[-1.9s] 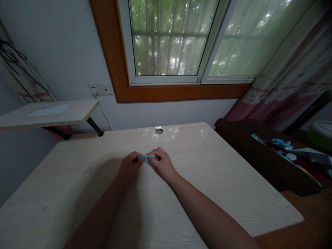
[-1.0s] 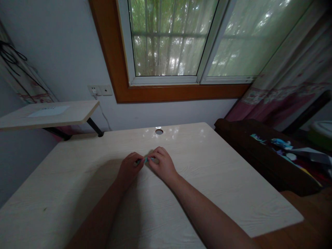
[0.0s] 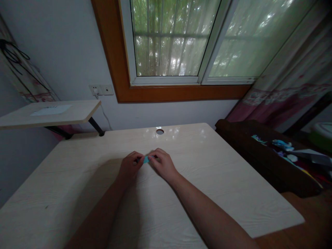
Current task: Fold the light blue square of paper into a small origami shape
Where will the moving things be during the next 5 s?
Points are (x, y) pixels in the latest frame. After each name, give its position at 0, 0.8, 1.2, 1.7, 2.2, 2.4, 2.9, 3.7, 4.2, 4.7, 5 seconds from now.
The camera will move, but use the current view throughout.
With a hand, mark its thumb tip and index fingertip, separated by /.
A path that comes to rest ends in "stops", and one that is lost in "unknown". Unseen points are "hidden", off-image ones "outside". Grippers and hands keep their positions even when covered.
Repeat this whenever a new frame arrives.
light blue square of paper: (146, 160) (148, 159) (147, 159) (145, 159) (146, 159) (149, 154) (147, 159) stops
left hand: (144, 158)/(145, 160) (146, 159)/(146, 160) (145, 159)/(145, 161) (143, 158)/(144, 160) (144, 158)/(144, 160) (137, 153)/(138, 156) (147, 159)/(147, 161) (145, 158)/(145, 160) (144, 158)/(145, 160) (141, 154)/(142, 153) (145, 159)/(146, 160)
right hand: (150, 157)/(148, 158) (150, 157)/(149, 157) (152, 157)/(150, 158) (149, 157)/(147, 156) (151, 157)/(149, 158) (156, 152)/(154, 154) (150, 158)/(148, 158) (150, 157)/(148, 157) (150, 157)/(148, 158) (154, 153)/(152, 154) (150, 157)/(148, 156)

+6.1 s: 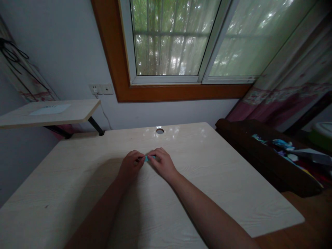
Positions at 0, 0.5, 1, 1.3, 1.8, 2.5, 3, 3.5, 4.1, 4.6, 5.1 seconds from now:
light blue square of paper: (147, 158) (151, 152) (148, 160) (147, 156) (147, 160) (147, 158) (146, 158) (147, 160) (148, 156) stops
left hand: (145, 158)/(146, 159) (137, 154)/(138, 156) (146, 159)/(146, 160) (143, 157)/(144, 160) (145, 159)/(145, 161) (144, 158)/(145, 161) (142, 157)/(144, 160) (146, 158)/(146, 159) (143, 157)/(144, 160) (145, 158)/(145, 150) (147, 160)/(147, 151)
right hand: (149, 157)/(148, 157) (157, 151)/(155, 152) (149, 158)/(147, 158) (154, 154)/(153, 154) (148, 158)/(147, 158) (150, 156)/(149, 155) (152, 155)/(151, 156) (150, 156)/(149, 157) (156, 151)/(155, 152) (154, 152)/(152, 155) (154, 153)/(152, 156)

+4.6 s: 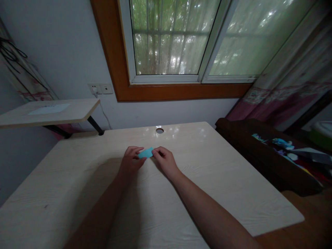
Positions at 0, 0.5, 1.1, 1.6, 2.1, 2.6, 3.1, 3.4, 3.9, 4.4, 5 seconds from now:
left hand: (145, 158)/(145, 150) (147, 159)/(147, 151) (146, 158)/(146, 151) (143, 156)/(145, 154) (141, 154)/(141, 153) (143, 155)/(143, 155) (144, 156)/(143, 155) (141, 154)/(140, 153) (138, 153)/(139, 147) (137, 159)/(142, 152) (143, 156)/(140, 156)
right hand: (154, 152)/(152, 155) (154, 152)/(152, 156) (154, 152)/(153, 156) (152, 154)/(151, 156) (151, 155)/(151, 158) (150, 157)/(151, 163) (152, 153)/(151, 156) (152, 155)/(150, 149) (152, 159)/(146, 155) (154, 156)/(149, 152) (150, 156)/(150, 155)

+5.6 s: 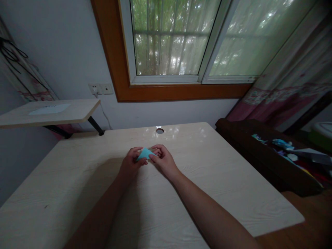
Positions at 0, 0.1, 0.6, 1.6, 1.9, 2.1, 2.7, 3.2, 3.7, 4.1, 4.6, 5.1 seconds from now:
left hand: (146, 159)/(142, 149) (147, 160)/(145, 151) (144, 159)/(146, 157) (142, 155)/(142, 156) (141, 155)/(142, 156) (142, 156)/(144, 157) (134, 151)/(135, 151) (144, 157)/(145, 157) (145, 158)/(145, 158) (141, 154)/(142, 157) (140, 153)/(140, 155) (141, 161)/(147, 150)
right hand: (151, 156)/(153, 148) (151, 156)/(153, 149) (153, 153)/(152, 154) (156, 151)/(155, 151) (152, 153)/(152, 149) (150, 156)/(149, 155) (157, 149)/(156, 150) (151, 155)/(150, 155) (151, 156)/(150, 156) (154, 152)/(153, 151) (157, 149)/(156, 152) (156, 150)/(156, 152)

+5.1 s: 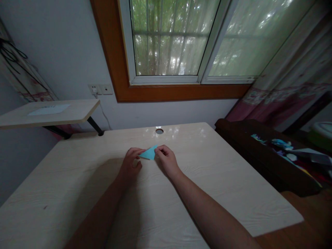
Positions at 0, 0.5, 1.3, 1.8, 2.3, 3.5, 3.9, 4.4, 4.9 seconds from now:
light blue square of paper: (149, 154) (148, 155) (148, 155) (148, 156) (147, 156) (144, 157) (142, 155) (146, 154) (145, 152)
left hand: (140, 161)/(146, 151) (148, 162)/(148, 151) (146, 159)/(148, 154) (148, 163)/(147, 154) (145, 158)/(148, 154) (139, 154)/(139, 151) (136, 153)/(138, 151) (141, 161)/(144, 155) (143, 158)/(142, 157)
right hand: (156, 150)/(155, 152) (155, 151)/(155, 154) (153, 152)/(153, 157) (152, 154)/(150, 158) (151, 156)/(150, 159) (152, 156)/(151, 152) (152, 161)/(145, 155) (154, 158)/(151, 154) (151, 156)/(151, 156)

